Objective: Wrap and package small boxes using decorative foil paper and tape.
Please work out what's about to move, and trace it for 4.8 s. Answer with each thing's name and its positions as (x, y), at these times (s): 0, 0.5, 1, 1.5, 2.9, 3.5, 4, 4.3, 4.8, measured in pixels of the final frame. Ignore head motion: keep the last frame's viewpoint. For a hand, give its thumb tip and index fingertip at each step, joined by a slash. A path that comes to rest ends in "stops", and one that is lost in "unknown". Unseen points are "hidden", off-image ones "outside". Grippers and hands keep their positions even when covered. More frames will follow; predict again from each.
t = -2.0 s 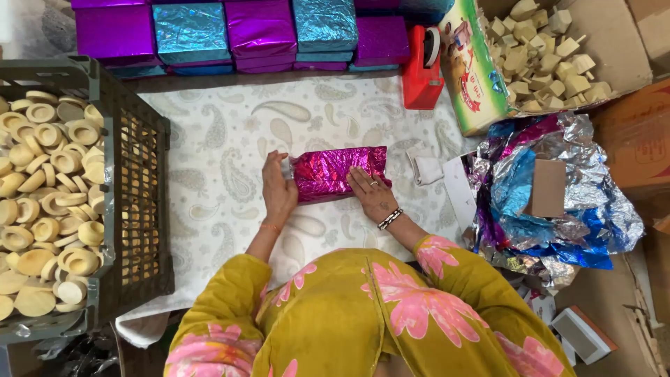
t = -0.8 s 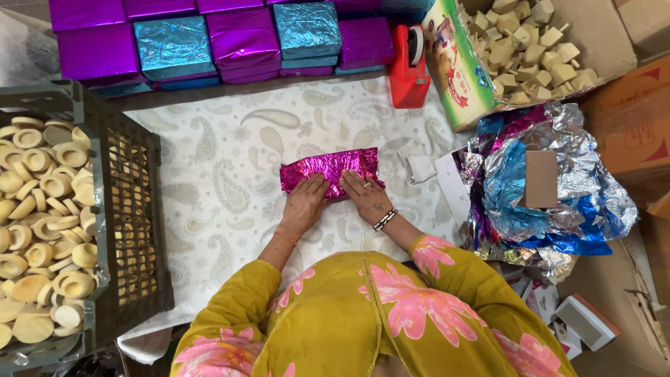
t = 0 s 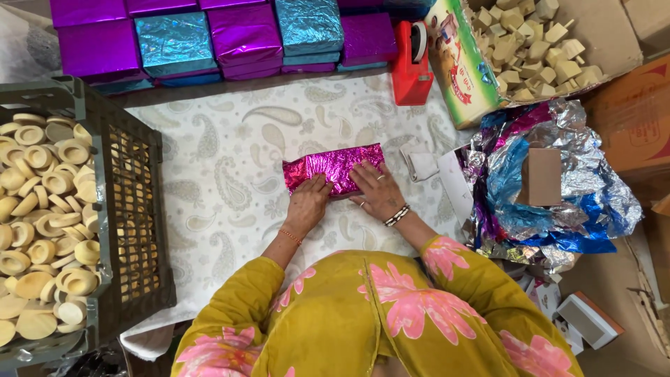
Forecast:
left hand: (325, 195)/(330, 183) (328, 194)/(330, 183) (327, 195)/(330, 183) (330, 197)/(332, 168) (336, 195)/(338, 175) (342, 201)/(346, 178) (343, 199)/(347, 178) (343, 199)/(347, 178) (328, 165)/(319, 144)
right hand: (352, 200)/(351, 172) (362, 194)/(344, 180) (364, 196)/(351, 187) (373, 192)/(362, 176) (372, 204)/(365, 186) (374, 196)/(363, 172) (383, 203)/(364, 182) (385, 204)/(373, 187) (365, 204)/(363, 204)

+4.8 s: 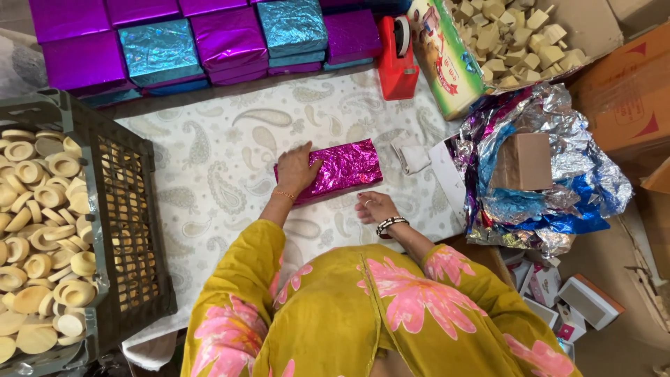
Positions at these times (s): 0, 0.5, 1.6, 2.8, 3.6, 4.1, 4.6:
small box wrapped in magenta foil: (330, 170) (336, 181) (352, 162) (348, 166) stops
left hand: (321, 160)/(311, 139) (328, 176)/(312, 174) (337, 171)/(329, 150) (347, 165)/(338, 158) (333, 176)/(321, 167) (344, 175)/(338, 171) (349, 185)/(332, 169)
right hand: (360, 197)/(358, 198) (354, 184)/(354, 182) (370, 171)/(373, 146) (354, 164)/(359, 161) stops

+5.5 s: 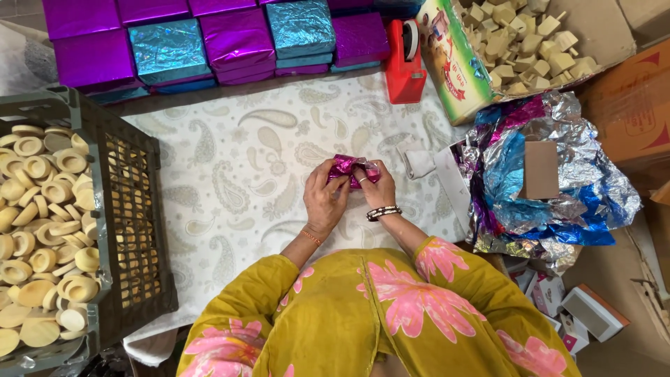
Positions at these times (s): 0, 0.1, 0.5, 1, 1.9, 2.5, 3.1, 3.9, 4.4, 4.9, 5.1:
left hand: (347, 182)/(345, 177) (347, 182)/(345, 175) (346, 180)/(342, 170) (347, 182)/(345, 154) (346, 177)/(346, 166) stops
right hand: (356, 170)/(364, 169) (356, 169)/(364, 169) (357, 168)/(364, 168) (355, 171)/(361, 167) (374, 172)/(382, 171) (370, 175)/(380, 173) (361, 185)/(371, 177) (364, 177)/(362, 170) (358, 183)/(357, 171) (355, 186)/(355, 173) (363, 176)/(370, 156)

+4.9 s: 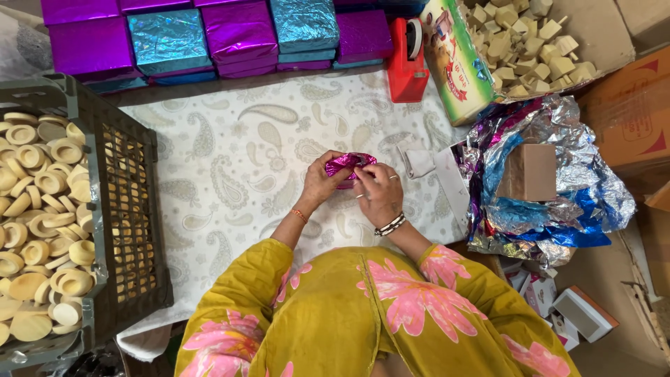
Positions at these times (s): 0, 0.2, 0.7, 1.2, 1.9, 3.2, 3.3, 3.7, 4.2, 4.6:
right hand: (357, 183)/(357, 170) (365, 173)/(372, 153) (367, 170)/(370, 153) (374, 173)/(367, 166) (369, 177)/(364, 173) (368, 169)/(366, 165) (363, 171)/(363, 162) (360, 170)/(356, 167) (371, 171)/(368, 162) (367, 166)/(365, 161)

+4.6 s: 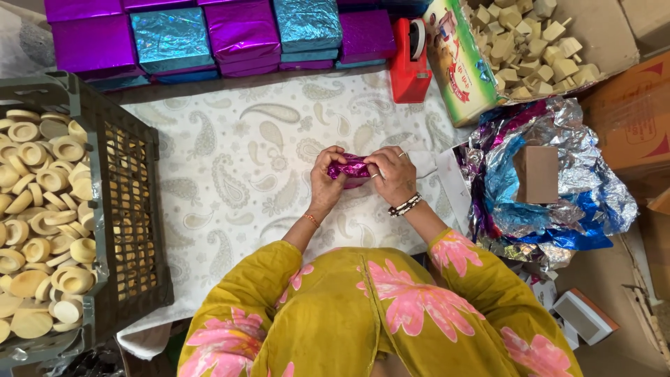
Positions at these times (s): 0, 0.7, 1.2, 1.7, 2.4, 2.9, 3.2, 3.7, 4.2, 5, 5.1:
left hand: (346, 174)/(344, 164) (350, 170)/(344, 165) (347, 175)/(341, 159) (347, 173)/(340, 159) (348, 174)/(344, 163) (349, 172)/(336, 157) (346, 177)/(338, 160) (343, 172)/(342, 158) (338, 171)/(342, 167) (335, 182)/(345, 167) (334, 181)/(345, 168)
right hand: (370, 165)/(369, 161) (358, 173)/(360, 162) (362, 166)/(362, 164) (367, 169)/(366, 164) (360, 177)/(365, 171) (359, 174)/(362, 162) (360, 173)/(362, 163) (359, 174)/(362, 164) (361, 174)/(363, 164) stops

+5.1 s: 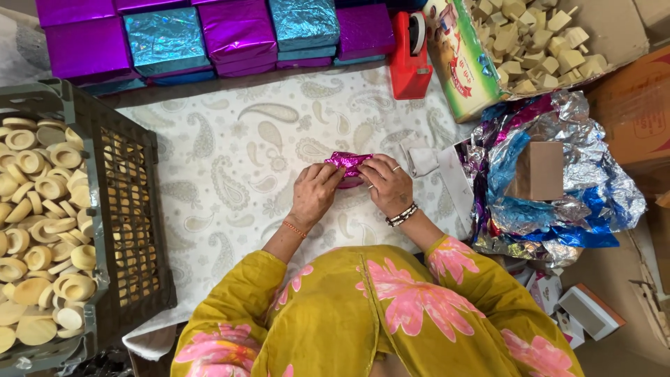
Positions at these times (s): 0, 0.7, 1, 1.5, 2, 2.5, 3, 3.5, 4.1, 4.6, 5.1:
right hand: (363, 175)/(361, 167) (362, 163)/(368, 151) (368, 170)/(369, 151) (371, 183)/(356, 168) (369, 181)/(356, 170) (370, 170)/(376, 148) (370, 176)/(362, 166) (401, 141)/(399, 135) (433, 65)/(436, 62) (427, 65)/(428, 65) (430, 75)/(431, 71)

